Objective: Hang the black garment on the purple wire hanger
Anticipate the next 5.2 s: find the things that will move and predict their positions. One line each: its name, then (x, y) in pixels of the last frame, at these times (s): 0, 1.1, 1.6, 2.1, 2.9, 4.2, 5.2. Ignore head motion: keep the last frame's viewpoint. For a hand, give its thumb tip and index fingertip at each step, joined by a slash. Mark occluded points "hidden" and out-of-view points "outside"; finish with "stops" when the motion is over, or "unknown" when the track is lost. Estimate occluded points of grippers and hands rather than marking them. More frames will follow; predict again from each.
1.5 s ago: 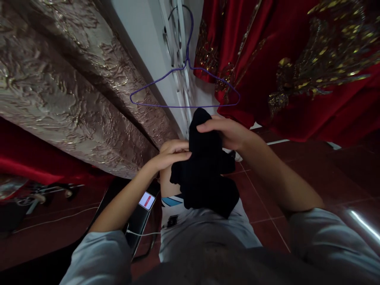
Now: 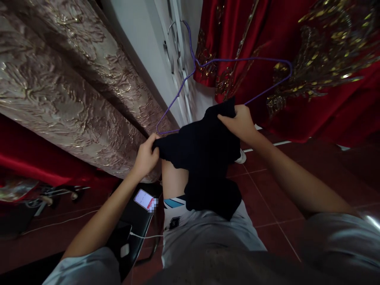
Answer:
black garment: (205, 154) (204, 151) (213, 135) (207, 129) (187, 174) (194, 131) (197, 130)
purple wire hanger: (205, 83) (203, 83) (188, 82) (189, 81) (160, 146) (179, 87) (179, 87)
left hand: (158, 149)/(163, 146) (173, 101)/(176, 92) (161, 95)/(158, 96) (157, 102)/(155, 108) (169, 158)/(170, 161) (184, 151)/(176, 147) (190, 158)/(186, 158)
right hand: (217, 116)/(224, 121) (211, 120)/(213, 123) (255, 74)/(250, 84) (276, 63)/(249, 90) (202, 153)/(193, 130) (228, 140)/(229, 143) (199, 153)/(200, 162)

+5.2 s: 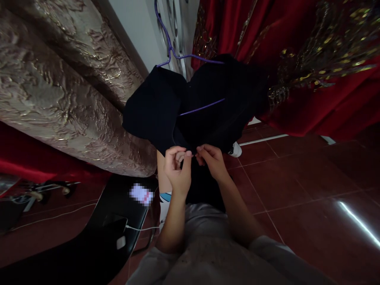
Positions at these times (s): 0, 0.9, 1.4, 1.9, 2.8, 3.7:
black garment: (195, 123) (186, 117) (190, 119) (200, 123) (204, 169) (201, 153)
left hand: (187, 152)/(183, 152) (190, 141)/(190, 139) (157, 83)/(160, 84) (152, 131)/(160, 133) (185, 142)/(196, 144) (166, 161)/(162, 165)
right hand: (197, 147)/(197, 157) (189, 73)/(184, 98) (185, 111)/(188, 123) (193, 140)/(195, 149) (190, 154)/(191, 147) (213, 106)/(226, 110)

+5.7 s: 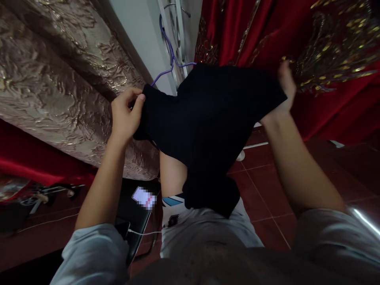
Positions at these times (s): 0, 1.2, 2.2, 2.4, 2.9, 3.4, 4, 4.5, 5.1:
black garment: (208, 127) (196, 135) (185, 129) (186, 134) (189, 126) (186, 125) (191, 127) (203, 148) (206, 178)
purple wire hanger: (178, 78) (208, 77) (186, 74) stops
left hand: (146, 93)/(146, 96) (119, 104)/(148, 108) (170, 149)/(166, 145) (158, 152)/(148, 150) (193, 153)/(193, 150) (193, 145)/(193, 145) (147, 88)/(149, 87) (173, 136)/(173, 139) (195, 130)/(201, 128)

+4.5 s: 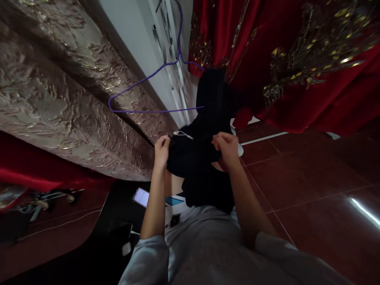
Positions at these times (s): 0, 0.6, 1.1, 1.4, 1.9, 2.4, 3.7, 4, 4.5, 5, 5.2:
black garment: (202, 146) (206, 176) (197, 157) (195, 158) (199, 161) (191, 157) (205, 125) (204, 119) (203, 122) (182, 167) (181, 172)
purple wire hanger: (175, 78) (175, 78) (175, 78) (175, 78) (175, 78) (186, 75) (182, 61) (184, 56) (157, 40) (131, 117) (146, 127)
left hand: (170, 136)/(171, 139) (192, 128)/(198, 126) (159, 145)/(157, 144) (151, 148)/(155, 149) (164, 169)/(161, 176) (145, 110)/(145, 113) (154, 86)/(155, 88) (138, 95)/(142, 95) (137, 78)/(142, 77) (130, 113)/(136, 111) (148, 128)/(156, 128)
right hand: (211, 137)/(211, 145) (185, 151)/(180, 142) (196, 110)/(185, 104) (200, 114)/(194, 115) (186, 114)/(190, 114) (182, 112)/(188, 117) unknown

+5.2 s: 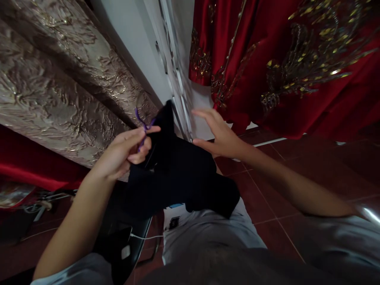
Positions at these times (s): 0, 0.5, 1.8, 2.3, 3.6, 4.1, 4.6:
black garment: (178, 174) (183, 136) (180, 126) (182, 130) (192, 130) (198, 175) (202, 174)
purple wire hanger: (145, 133) (149, 88) (164, 89) stops
left hand: (148, 133)/(156, 133) (134, 119)/(122, 101) (179, 154)/(169, 149) (187, 155)/(187, 156) (132, 130)/(137, 130) (184, 148)/(185, 147) (191, 167)/(186, 167)
right hand: (193, 145)/(189, 123) (211, 69)/(208, 86) (191, 145)/(191, 156) (185, 148)/(185, 157) (177, 146)/(179, 155) (191, 158)/(190, 146) (192, 141)/(197, 144)

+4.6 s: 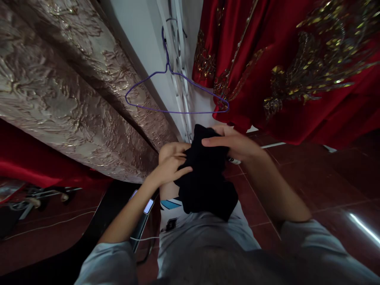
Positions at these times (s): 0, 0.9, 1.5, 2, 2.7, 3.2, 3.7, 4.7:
black garment: (205, 174) (199, 158) (194, 152) (207, 129) (206, 116) (195, 178) (191, 140) (188, 134)
purple wire hanger: (173, 85) (173, 85) (181, 84) (177, 77) (161, 62) (158, 134) (197, 89) (187, 86)
left hand: (193, 167)/(187, 167) (162, 159)/(161, 162) (148, 93)/(145, 87) (147, 86)/(143, 89) (147, 85)/(142, 98) (175, 127)/(178, 138) unknown
right hand: (198, 141)/(202, 144) (205, 108)/(219, 115) (207, 111)/(209, 111) (246, 71)/(237, 92) (276, 21)/(238, 73) (186, 135)/(181, 104) (226, 115)/(236, 81) (188, 140)/(191, 142)

